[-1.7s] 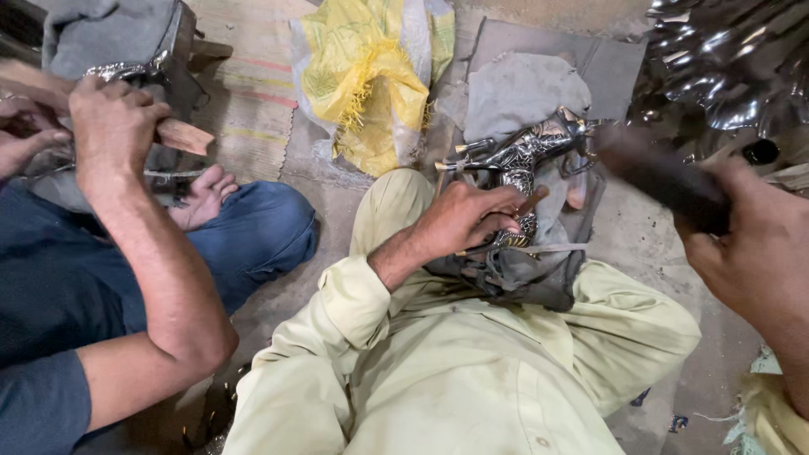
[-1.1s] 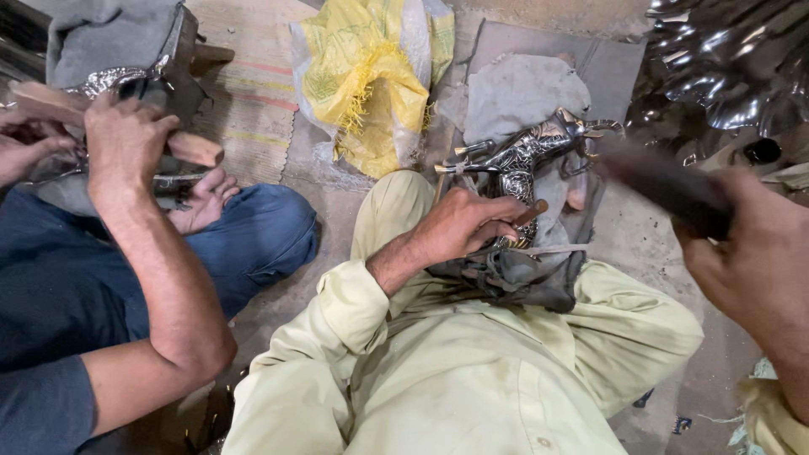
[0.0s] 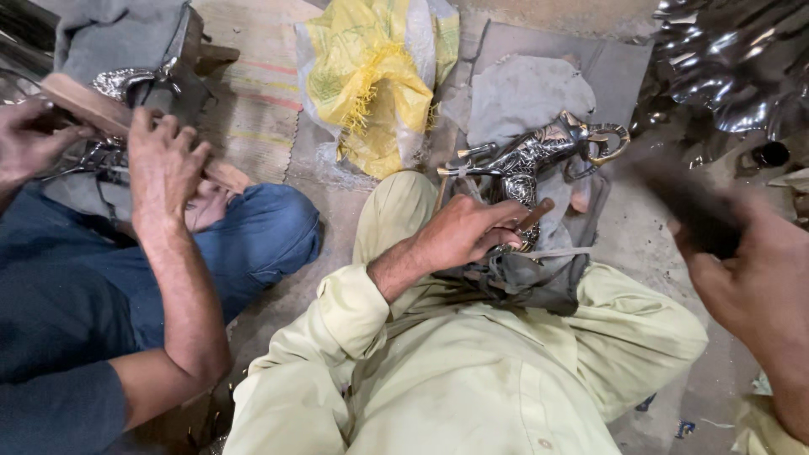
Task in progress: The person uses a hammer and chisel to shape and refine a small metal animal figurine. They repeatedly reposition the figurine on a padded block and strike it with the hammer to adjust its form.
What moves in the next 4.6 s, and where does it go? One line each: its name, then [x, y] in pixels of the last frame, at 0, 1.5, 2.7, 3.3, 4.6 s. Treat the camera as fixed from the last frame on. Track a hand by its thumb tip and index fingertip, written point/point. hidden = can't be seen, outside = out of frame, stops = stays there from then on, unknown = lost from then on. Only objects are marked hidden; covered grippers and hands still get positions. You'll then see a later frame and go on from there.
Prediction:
shiny metal goat figurine: [522, 172] [522, 172] [522, 172] [522, 172] [539, 183]
dark wooden mallet bar: [690, 206] [638, 204] [645, 205] [649, 176] [638, 214]
small metal chisel: [533, 216] [541, 205] [527, 184] [541, 187] [455, 146]
left hand: [517, 241]/[522, 219] [528, 229]/[532, 204] [521, 209]/[525, 179] [527, 215]/[535, 183] [477, 165]/[475, 155]
right hand: [687, 245]/[697, 209] [680, 222]/[698, 191] [661, 251]/[678, 217] [684, 210]/[703, 174] [586, 235]/[604, 225]

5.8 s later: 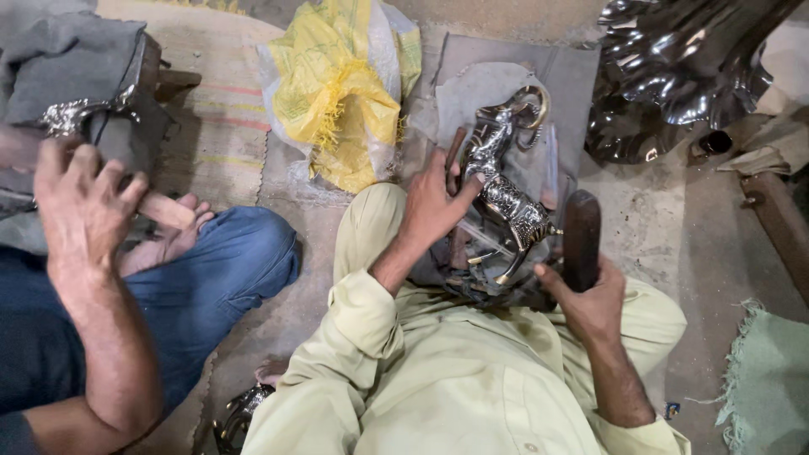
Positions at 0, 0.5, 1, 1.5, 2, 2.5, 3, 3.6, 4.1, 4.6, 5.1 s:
shiny metal goat figurine: [502, 192] [495, 174] [493, 171] [494, 171] [493, 172] [492, 174] [482, 166] stops
dark wooden mallet bar: [582, 244] [577, 212] [562, 212] [574, 214] [590, 231] [614, 249] [631, 221] [614, 150] [605, 152] [606, 145] [611, 156]
small metal chisel: [453, 154] [430, 177] [439, 178] [443, 174] [439, 174] [429, 146] [517, 157] [523, 166] [522, 177] stops
left hand: [477, 180]/[451, 173] [475, 184]/[447, 191] [478, 186]/[452, 188] [480, 186]/[456, 192] [472, 191]/[447, 197] [442, 170]/[444, 153] [520, 183]/[520, 155] [524, 184]/[521, 157] [514, 187]/[521, 167] [509, 187]/[518, 164] [503, 189]/[520, 161]
right hand: [535, 270]/[554, 258] [542, 235]/[558, 241] [550, 230]/[572, 234] [543, 246]/[558, 241] [548, 254]/[566, 238] [599, 254]/[590, 242] [616, 253]/[617, 222] [685, 165]/[678, 118] [685, 172]/[674, 124] [688, 162]/[682, 122] [692, 175]/[681, 134]

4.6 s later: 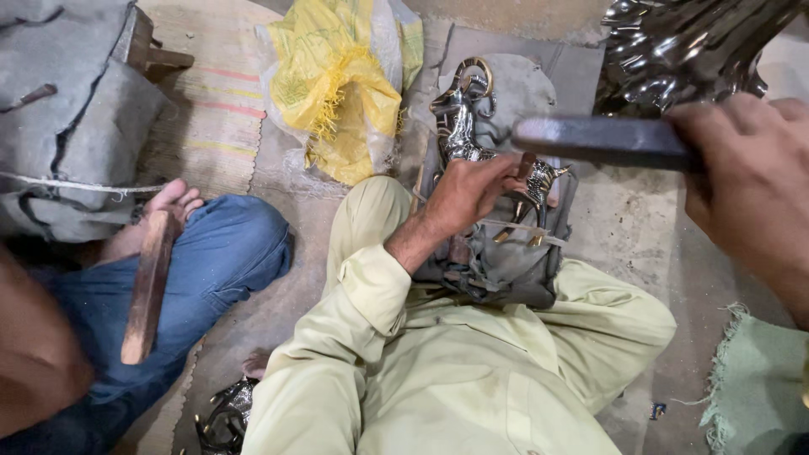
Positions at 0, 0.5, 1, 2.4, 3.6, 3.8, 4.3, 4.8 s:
dark wooden mallet bar: [613, 142] [616, 153] [685, 101] [657, 152] [614, 168] [612, 167] [637, 151] [587, 167]
small metal chisel: [525, 168] [523, 170] [526, 163] [531, 163] [516, 168] [512, 172] [512, 172] [495, 175]
left hand: [511, 182]/[522, 159] [505, 184]/[524, 155] [511, 179]/[522, 150] [506, 182]/[525, 153] [489, 182]/[516, 157] [488, 182]/[514, 157] [491, 185]/[507, 161] [483, 184]/[495, 161]
right hand: [694, 161]/[692, 120] [696, 175]/[688, 133] [681, 148]/[704, 112] [678, 180]/[698, 144] [669, 181]/[682, 150] [669, 182]/[680, 152] [668, 187]/[668, 155] [651, 175]/[656, 140]

